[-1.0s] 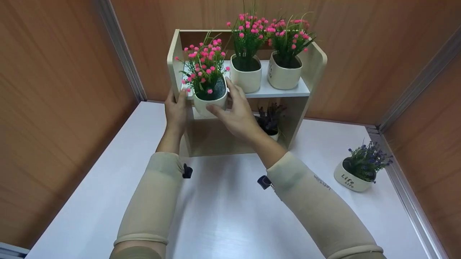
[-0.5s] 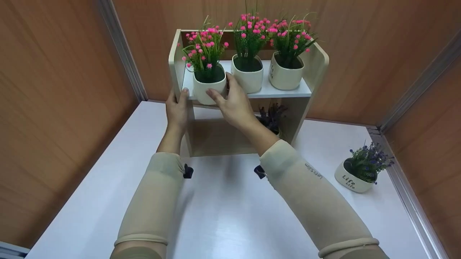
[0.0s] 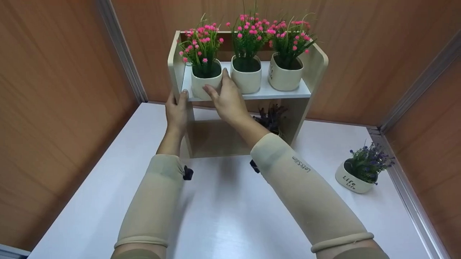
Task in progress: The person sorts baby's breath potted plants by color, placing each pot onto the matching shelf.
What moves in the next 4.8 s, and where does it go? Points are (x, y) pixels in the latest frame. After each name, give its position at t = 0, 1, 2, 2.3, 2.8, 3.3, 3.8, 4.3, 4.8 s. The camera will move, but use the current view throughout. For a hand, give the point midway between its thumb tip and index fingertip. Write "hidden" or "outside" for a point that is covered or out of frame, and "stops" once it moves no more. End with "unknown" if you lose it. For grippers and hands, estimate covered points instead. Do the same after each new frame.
right hand: (211, 77) (217, 82) (285, 163) (308, 176) (344, 197) (370, 190) (367, 180) (364, 178) (363, 175)

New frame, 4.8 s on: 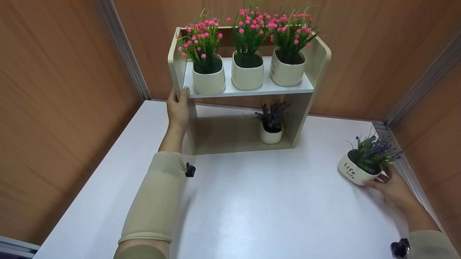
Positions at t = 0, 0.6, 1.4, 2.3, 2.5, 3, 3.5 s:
purple baby's breath in white 'Life' pot: (364, 162) (340, 157) (285, 165) (238, 147) (236, 145) (234, 140) (229, 135)
right hand: (368, 170) (343, 166) (289, 172) (242, 153) (239, 150) (236, 147) (231, 144)

